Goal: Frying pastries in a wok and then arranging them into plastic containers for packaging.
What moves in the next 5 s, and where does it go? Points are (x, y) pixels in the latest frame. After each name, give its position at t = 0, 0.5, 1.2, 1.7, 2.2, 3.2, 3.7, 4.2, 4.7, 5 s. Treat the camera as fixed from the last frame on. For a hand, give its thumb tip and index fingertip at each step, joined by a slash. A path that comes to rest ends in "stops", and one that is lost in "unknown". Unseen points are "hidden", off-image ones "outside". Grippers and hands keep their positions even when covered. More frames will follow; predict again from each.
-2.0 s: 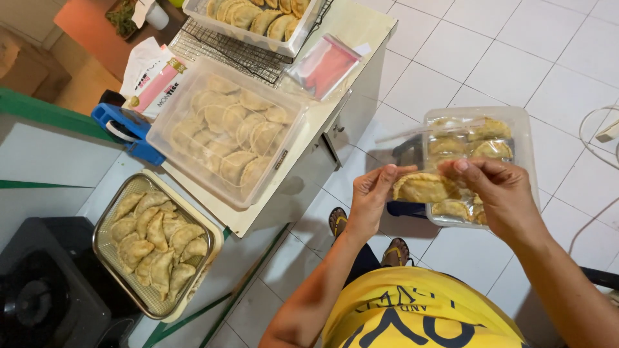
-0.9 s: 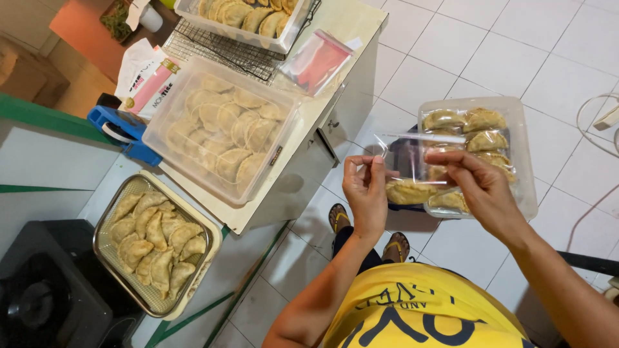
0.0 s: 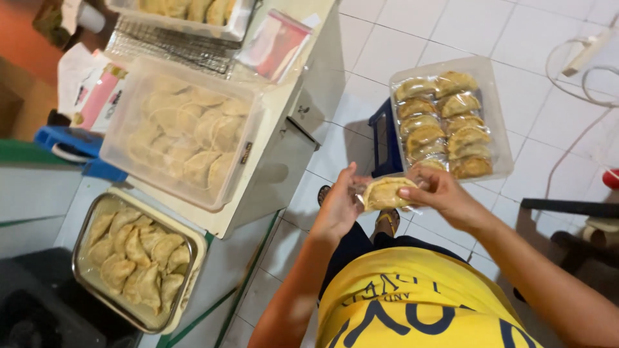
pastry wrapped in clear plastic: (389, 192) (424, 163) (422, 115) (461, 106) (457, 99) hidden hidden hidden hidden hidden
clear plastic bag: hidden hidden hidden hidden hidden hidden hidden (267, 26) (281, 35) (291, 10)
left hand: (358, 166)/(370, 180) (385, 196)/(379, 201) (343, 221)/(347, 229) (342, 229)/(344, 234) (363, 232)/(361, 242) (287, 148)/(293, 152) (253, 99)/(262, 104) (247, 72)/(259, 75) (254, 87)/(261, 86) (247, 93)/(255, 92)
right hand: (400, 195)/(400, 186) (434, 162)/(437, 167) (428, 114)/(429, 116) (465, 105)/(474, 105) (448, 130)/(447, 119) (287, 36)/(298, 22) (293, 14)/(297, 14) outside (290, 4)/(297, 10) outside

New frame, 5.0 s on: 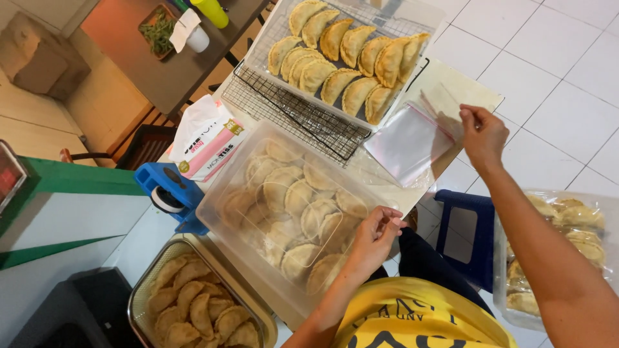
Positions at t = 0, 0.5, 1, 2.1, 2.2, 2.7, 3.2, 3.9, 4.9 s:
golden fried pastry: (390, 61) (390, 61) (390, 61) (390, 61) (390, 61) (390, 61) (390, 61) (394, 61) (412, 66)
clear plastic bag: (440, 116) (443, 145) (417, 207) (447, 218) (439, 214) (368, 235) (354, 228) (346, 166) (328, 160)
left hand: (397, 218)/(402, 215) (392, 203)/(387, 189) (377, 224)/(390, 205) (417, 221)/(426, 205) (403, 226)/(416, 203) (355, 233)/(374, 213) (335, 214)/(362, 211) (312, 155)/(335, 146) (297, 150)/(317, 141)
right hand: (464, 112)/(460, 109) (466, 152)/(467, 140) (432, 204)/(440, 196) (453, 241)/(449, 221) (443, 237)/(434, 227) (380, 256)/(355, 232) (362, 253)/(331, 209) (406, 57)/(398, 51) (402, 62)/(411, 52)

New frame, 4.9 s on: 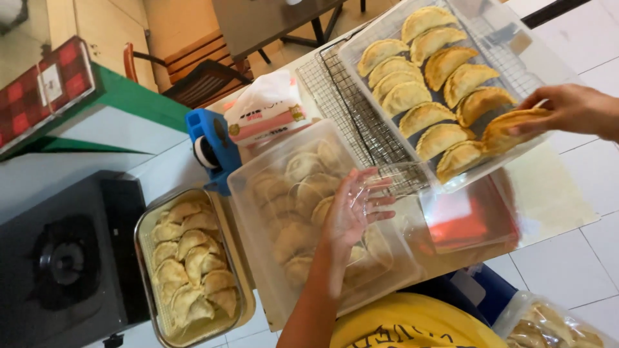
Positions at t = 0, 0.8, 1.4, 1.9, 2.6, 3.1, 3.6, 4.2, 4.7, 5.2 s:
golden fried pastry: (513, 130) (443, 219) (424, 245) (389, 262) (397, 271) (374, 275) (350, 279) (355, 281) (339, 270) (329, 257)
clear plastic bag: (380, 196) (363, 227) (364, 248) (376, 268) (374, 265) (366, 266) (356, 271) (372, 271) (359, 260) (347, 239)
left hand: (354, 172)/(378, 170) (346, 196)/(374, 191) (347, 216)/(378, 212) (364, 238)/(394, 234) (363, 242)/(391, 239) (326, 240)/(366, 225) (321, 242)/(368, 218) (350, 270)/(377, 225) (347, 261)/(364, 226) (329, 232)/(347, 214)
right hand: (509, 129)/(523, 119) (454, 230)/(452, 198) (435, 251)/(441, 214) (419, 260)/(407, 238) (427, 280)/(423, 267) (407, 278)/(419, 276) (394, 274)/(381, 275) (389, 289)/(380, 277) (391, 283)/(382, 271) (361, 273)/(361, 254)

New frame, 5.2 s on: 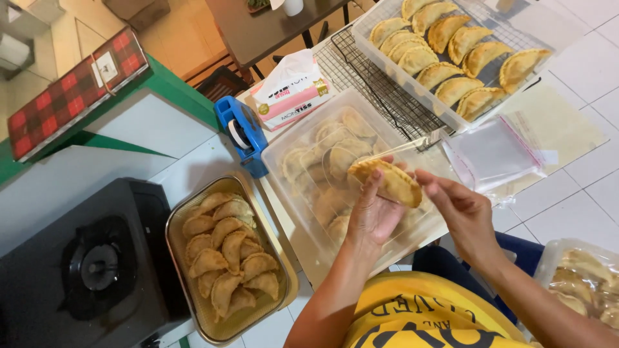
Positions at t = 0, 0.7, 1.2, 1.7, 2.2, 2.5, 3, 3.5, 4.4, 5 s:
golden fried pastry: (388, 181) (416, 194) (420, 189) (415, 194) (419, 204) (417, 210) (424, 224) (460, 259) outside outside
clear plastic bag: (397, 172) (419, 176) (424, 169) (421, 180) (424, 190) (422, 195) (429, 217) (464, 255) outside outside
left hand: (377, 171)/(388, 158) (389, 175)/(399, 172) (394, 169)/(392, 154) (387, 172)/(394, 176) (401, 179)/(396, 181) (393, 177)/(393, 191) (404, 191)/(405, 203) (444, 224)/(447, 237) outside outside
right hand: (420, 190)/(415, 177) (447, 180)/(430, 164) (459, 179)/(440, 168) (460, 188)/(448, 179) (455, 190)/(443, 187) (457, 195)/(444, 194) (469, 217)/(486, 187) (491, 288)/(504, 261) outside outside

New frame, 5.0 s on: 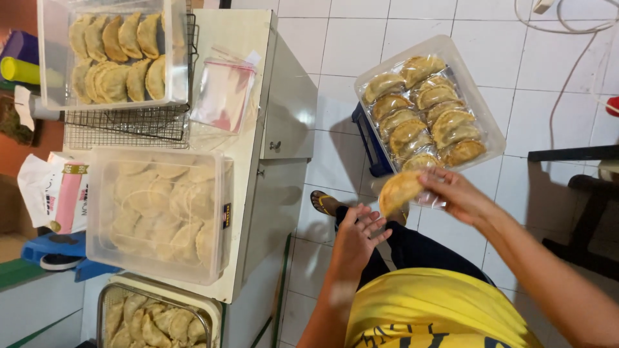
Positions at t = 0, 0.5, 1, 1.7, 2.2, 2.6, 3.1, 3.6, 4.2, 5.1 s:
golden fried pastry: (401, 190) (413, 99) (427, 72) stops
clear plastic bag: (406, 190) (414, 98) (427, 72) stops
clear plastic bag: hidden hidden hidden hidden hidden hidden hidden (212, 130) (184, 140) (202, 158)
left hand: (366, 208)/(369, 211) (328, 243)/(336, 242) (343, 238)/(347, 243) (342, 227)/(348, 229) (307, 230)/(313, 226) (239, 236)/(246, 232) (204, 231)/(210, 228) (179, 204)/(188, 200) (179, 150)/(189, 137) (179, 164)/(193, 144)
right hand: (420, 177)/(417, 173) (428, 92)/(429, 92) (436, 58)/(442, 55) (427, 111)/(425, 99) (351, 159)/(342, 149) (235, 129)/(222, 113) (225, 124)/(224, 117) (211, 120)/(208, 115) (182, 153)/(179, 146) (209, 146)/(212, 127)

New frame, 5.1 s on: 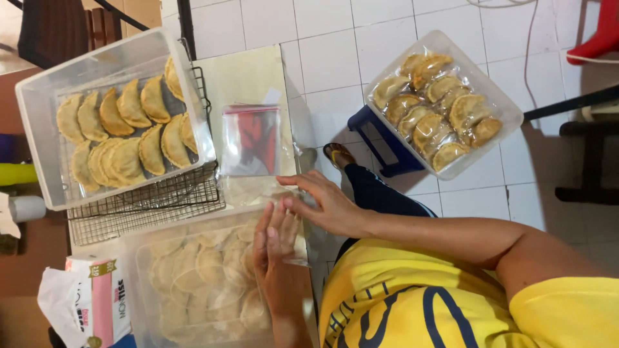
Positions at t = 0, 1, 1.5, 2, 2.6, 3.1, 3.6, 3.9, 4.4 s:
clear plastic bag: (285, 217) (264, 219) (236, 228) (214, 249) (167, 235) (166, 220) (168, 222) (167, 223) (172, 230)
golden fried pastry: (154, 100) (154, 100) (154, 100) (154, 100) (154, 100) (154, 100) (162, 102) (149, 104) (148, 142)
left hand: (271, 233)/(271, 206) (233, 238)/(251, 231) (214, 252)/(232, 239) (208, 247)/(207, 227) (146, 232)/(167, 203) (135, 231)/(145, 210) (138, 240)/(144, 218) (135, 245)/(148, 219) (141, 251)/(154, 225)
right hand: (288, 203)/(278, 181) (270, 186)/(255, 179) (242, 199)/(242, 183) (198, 235)/(191, 234) (141, 260)/(124, 249) (117, 166)/(117, 174) (151, 101)/(150, 85) (142, 108)/(149, 92) (153, 133)/(140, 125)

